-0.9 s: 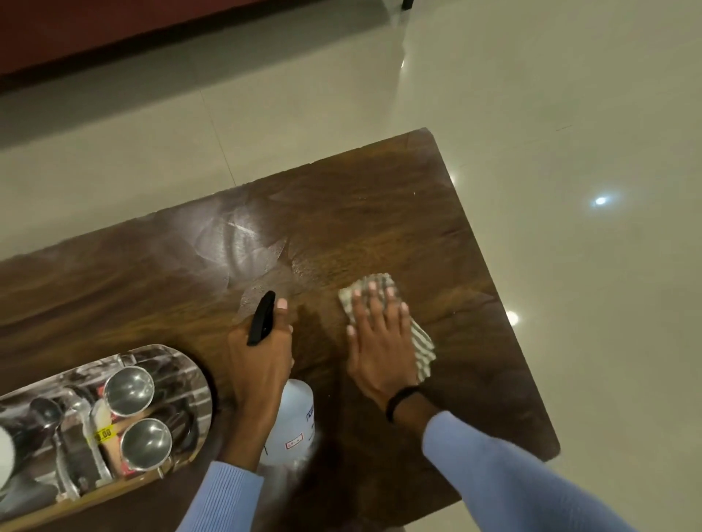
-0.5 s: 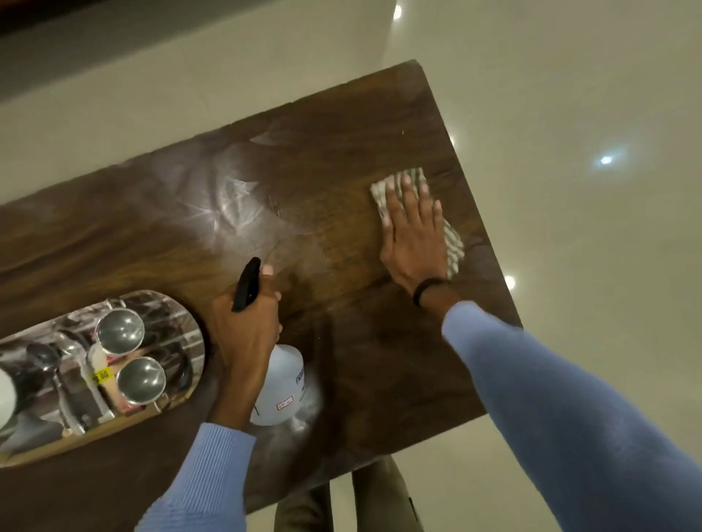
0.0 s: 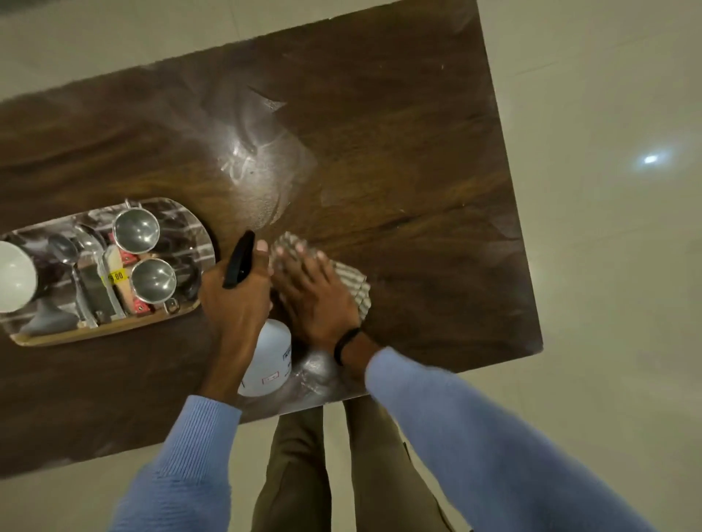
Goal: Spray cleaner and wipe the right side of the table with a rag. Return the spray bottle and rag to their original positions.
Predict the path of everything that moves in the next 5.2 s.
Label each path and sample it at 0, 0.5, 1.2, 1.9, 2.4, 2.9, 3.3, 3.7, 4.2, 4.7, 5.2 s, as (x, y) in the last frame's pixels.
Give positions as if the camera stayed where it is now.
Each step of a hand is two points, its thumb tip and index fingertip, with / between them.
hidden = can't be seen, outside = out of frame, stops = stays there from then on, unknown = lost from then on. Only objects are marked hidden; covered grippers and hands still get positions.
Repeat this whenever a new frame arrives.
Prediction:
white spray bottle with black nozzle: (268, 349) (259, 397) (197, 462) (123, 514) outside outside outside outside outside outside outside
striped checkered rag: (326, 279) (367, 184) (302, 356) (232, 356) (241, 348) (71, 461) outside outside outside outside outside
left hand: (259, 239)/(268, 266) (238, 294)/(250, 310) (173, 357)/(186, 372) (67, 429)/(101, 414) outside/(37, 458) outside outside outside outside outside outside
right hand: (285, 298)/(273, 262) (336, 190)/(339, 152) (286, 374)/(264, 343) (208, 373)/(197, 339) (247, 378)/(227, 346) (63, 411)/(39, 441) outside outside outside outside outside

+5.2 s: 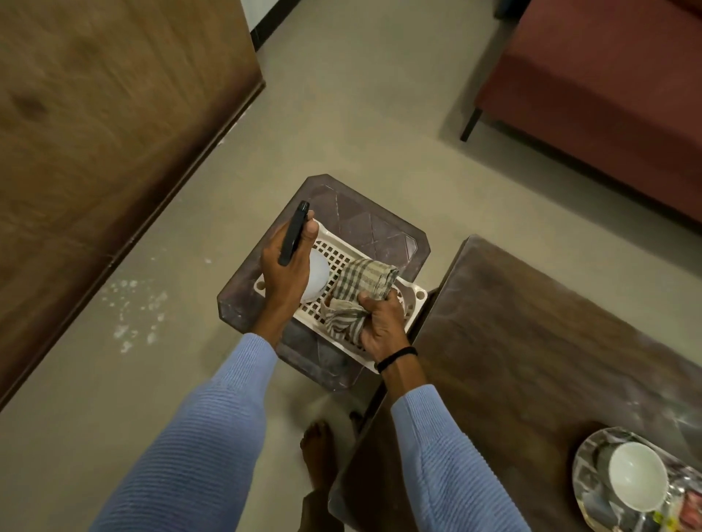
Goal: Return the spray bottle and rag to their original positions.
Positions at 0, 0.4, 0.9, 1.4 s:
white spray bottle with black nozzle: (314, 272) (316, 272) (312, 274) (297, 275)
left hand: (314, 224)/(312, 219) (326, 241)/(312, 228) (327, 262)/(303, 240) (309, 282)/(264, 246)
right hand: (354, 301)/(366, 281) (350, 295)/(386, 280) (345, 320)/(352, 287) (355, 315)/(366, 284)

